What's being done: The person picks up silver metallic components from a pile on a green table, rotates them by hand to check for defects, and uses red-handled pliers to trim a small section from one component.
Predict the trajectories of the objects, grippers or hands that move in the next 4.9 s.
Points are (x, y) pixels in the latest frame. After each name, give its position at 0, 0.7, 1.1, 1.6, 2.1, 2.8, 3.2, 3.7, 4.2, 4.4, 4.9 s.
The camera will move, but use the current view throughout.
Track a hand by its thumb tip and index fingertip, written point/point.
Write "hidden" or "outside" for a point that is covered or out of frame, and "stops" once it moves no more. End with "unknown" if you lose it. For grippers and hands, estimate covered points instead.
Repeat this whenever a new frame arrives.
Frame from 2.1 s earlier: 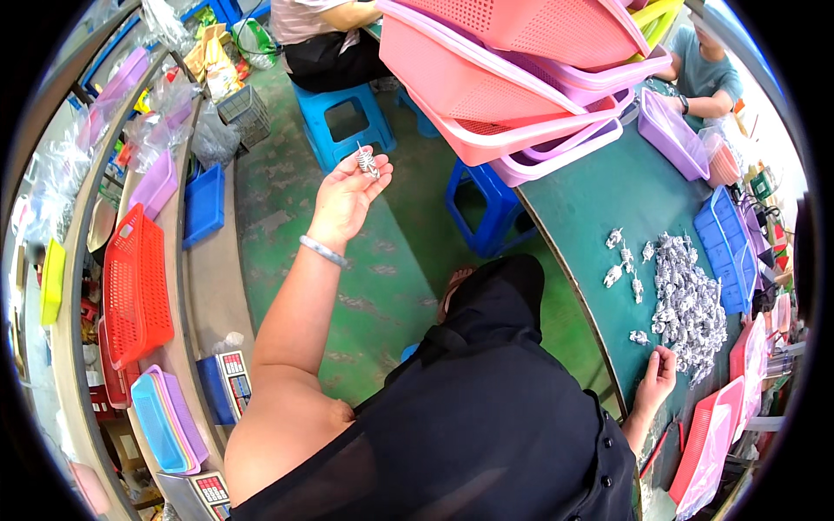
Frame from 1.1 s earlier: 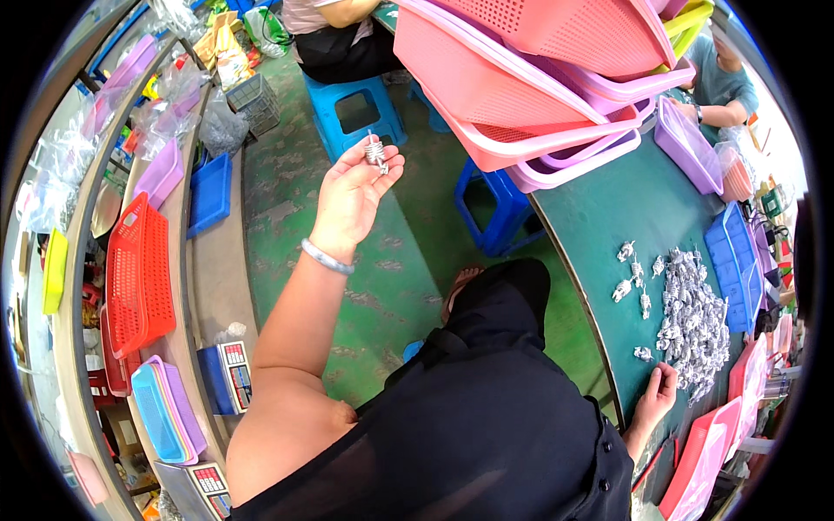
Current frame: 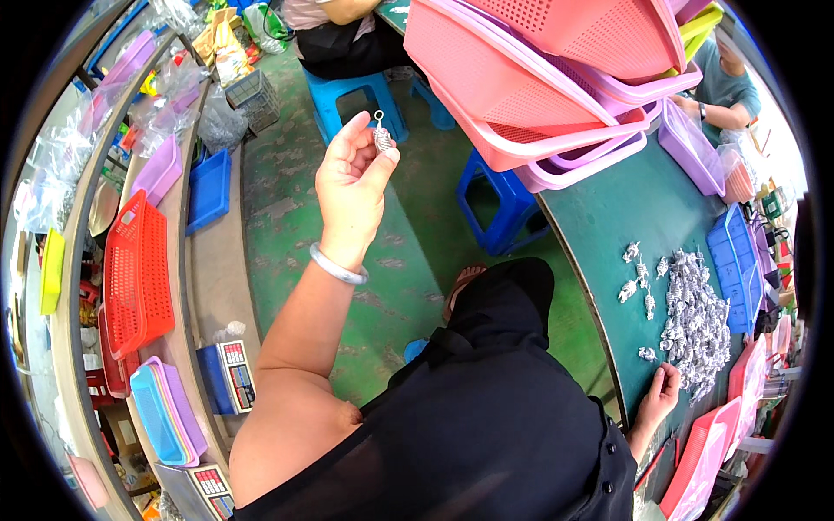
silver skeleton ribcage charm: (383, 138) (390, 142) (380, 154) (373, 159) (366, 162) (478, 255) (558, 278) stops
silver skeleton ribcage charm: (627, 290) (627, 290) (627, 290) (627, 290) (627, 290) (622, 282) (611, 277) (601, 275) stops
left hand: (393, 150)/(370, 115) (380, 147)/(390, 124) (357, 135)/(385, 134) (322, 138)/(388, 123) (342, 134)/(381, 135) (498, 235)/(510, 227) (581, 258)/(595, 253) stops
right hand: (662, 371)/(662, 367) (662, 374)/(662, 370) (663, 374)/(663, 369) (665, 376)/(665, 370) (661, 378)/(664, 374) (617, 294)/(623, 279) (617, 290)/(609, 267) (605, 287)/(598, 262) stops

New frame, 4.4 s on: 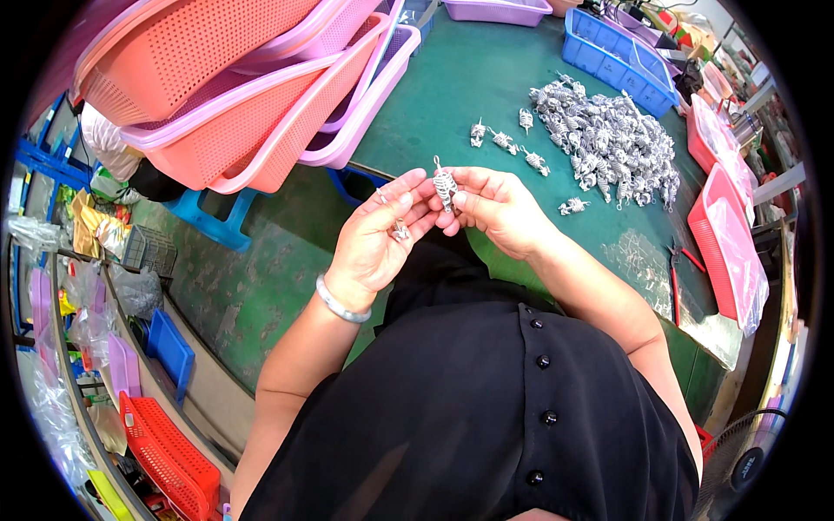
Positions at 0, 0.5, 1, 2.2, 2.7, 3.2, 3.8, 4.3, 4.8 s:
silver skeleton ribcage charm: (400, 231) (402, 231) (404, 227) hidden hidden hidden (555, 59) (559, 61) (567, 76)
silver skeleton ribcage charm: (444, 186) (445, 186) (446, 186) (443, 172) (573, 106) (625, 66) (621, 66) (624, 77) (634, 100)
left hand: (404, 194)/(422, 174) (408, 193)/(423, 174) (412, 189)/(428, 173) (427, 172)/(442, 164) (545, 93)/(568, 99) (586, 41)/(609, 49) (599, 73)/(612, 48) (569, 76)/(584, 5) (593, 94)/(587, 8)
right hand: (456, 195)/(434, 179) (459, 199)/(435, 178) (459, 198)/(438, 175) (443, 191)/(440, 155) (558, 124)/(570, 83) (608, 71)/(614, 33) (601, 69)/(612, 39) (608, 84)/(622, 49) (623, 109)/(637, 73)

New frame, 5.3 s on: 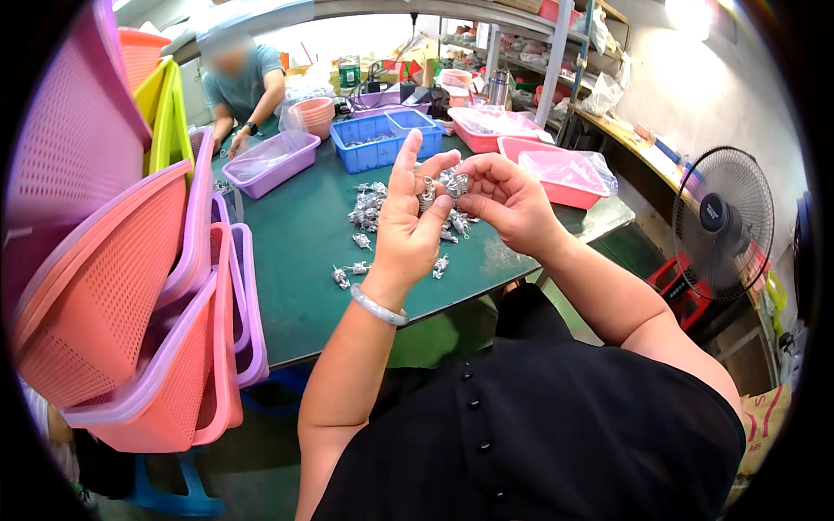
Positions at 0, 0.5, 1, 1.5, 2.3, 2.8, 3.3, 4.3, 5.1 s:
silver skeleton ribcage charm: (426, 197) (436, 212) (417, 220) (415, 226) (401, 217) (401, 204) (390, 198) (389, 206) (390, 205)
silver skeleton ribcage charm: (455, 184) (538, 158) (507, 190) (453, 211) (433, 206) (428, 197) (415, 193) stops
left hand: (451, 197)/(416, 134) (453, 217)/(454, 190) (435, 223)/(423, 190) (400, 204)/(421, 199) (384, 197)/(409, 196) (391, 186)/(410, 186) (401, 195)/(400, 182) (407, 204)/(401, 190) (411, 203)/(402, 188)
right hand: (465, 203)/(459, 174) (541, 174)/(539, 155) (511, 202)/(505, 183) (463, 213)/(455, 207) (441, 197)/(436, 200) (434, 189)/(432, 192) (422, 186)/(416, 188) (422, 203)/(418, 197) (422, 204)/(416, 198)

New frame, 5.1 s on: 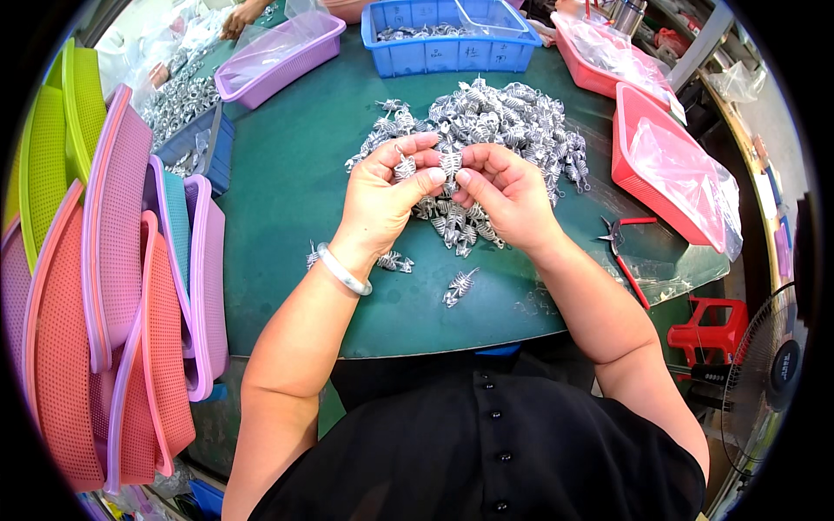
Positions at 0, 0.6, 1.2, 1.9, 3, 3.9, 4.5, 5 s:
silver skeleton ribcage charm: (404, 167) (402, 165) (401, 165) (400, 165) (400, 170) (399, 171) (403, 173) (409, 191)
left hand: (441, 172)/(434, 137) (432, 165)/(429, 139) (432, 165)/(430, 138) (432, 164)/(427, 139) (436, 169)/(431, 140) (428, 161)/(434, 152) (435, 167)/(435, 155) (417, 152)/(435, 151)

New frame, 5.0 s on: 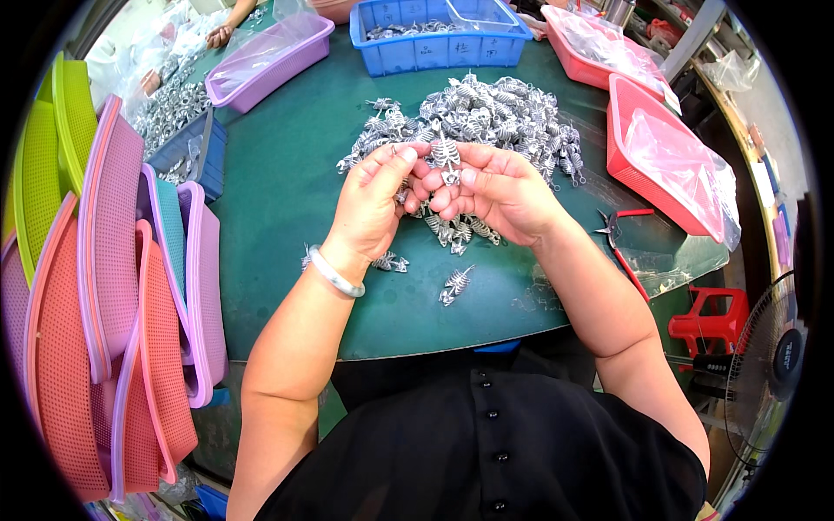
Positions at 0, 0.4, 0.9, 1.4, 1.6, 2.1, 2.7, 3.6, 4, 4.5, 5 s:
silver skeleton ribcage charm: (401, 190) (396, 173) (400, 172) (399, 169) (398, 169) (404, 172) (419, 174) (428, 167) (431, 166) (406, 165) (349, 195)
silver skeleton ribcage charm: (446, 158) (448, 155) (452, 153) (456, 152) (456, 153) (481, 179) (467, 195) (478, 187) (480, 186) (474, 165) (398, 185)
left hand: (408, 151)/(426, 149) (383, 147)/(413, 136) (386, 150)/(414, 132) (386, 147)/(415, 130) (385, 146)/(415, 129) (383, 143)/(422, 128) (401, 152)/(433, 134) (411, 169)/(432, 130) (420, 173)/(435, 133) (402, 158)/(414, 134) (351, 150)/(361, 140)
right hand: (465, 169)/(435, 157) (467, 167)/(437, 155) (472, 163)/(440, 152) (473, 162)/(442, 147) (474, 163)/(443, 146) (448, 203)/(447, 186) (427, 194)/(433, 193) (442, 184)/(435, 189) (444, 182)/(439, 191) (453, 185)/(447, 152) (455, 199)/(435, 168)

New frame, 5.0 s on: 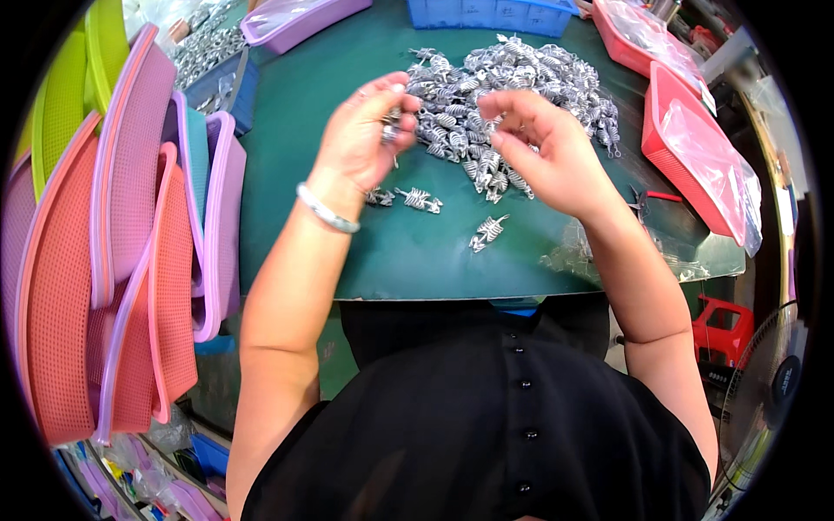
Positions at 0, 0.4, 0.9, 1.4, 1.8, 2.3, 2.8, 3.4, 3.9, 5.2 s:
silver skeleton ribcage charm: (390, 130) (317, 136) (306, 141) stops
silver skeleton ribcage charm: (440, 126) (379, 138) (316, 156) stops
silver skeleton ribcage charm: (378, 197) (378, 197) (334, 201) (408, 214) (488, 213) (536, 206) (534, 207) (525, 210) (523, 211) (515, 207)
silver skeleton ribcage charm: hidden (411, 196) (457, 198) (531, 209) (534, 210) hidden hidden hidden hidden hidden
left hand: (396, 86)/(406, 80) (324, 142)/(313, 121) (352, 201)/(329, 181) (409, 212)/(407, 182) (486, 220)/(470, 195) (493, 184)/(504, 178) (495, 186)/(504, 180) (485, 188)/(495, 179) (483, 189)/(495, 181) (478, 186)/(496, 165)
right hand: (499, 143)/(482, 112) (429, 211)/(427, 195) (467, 209)/(466, 188) (535, 219)/(535, 198) (531, 223)/(538, 198) (528, 218)/(517, 201) (532, 218)/(517, 205) (525, 220)/(513, 212) (522, 222)/(509, 212) (502, 226)/(516, 198)

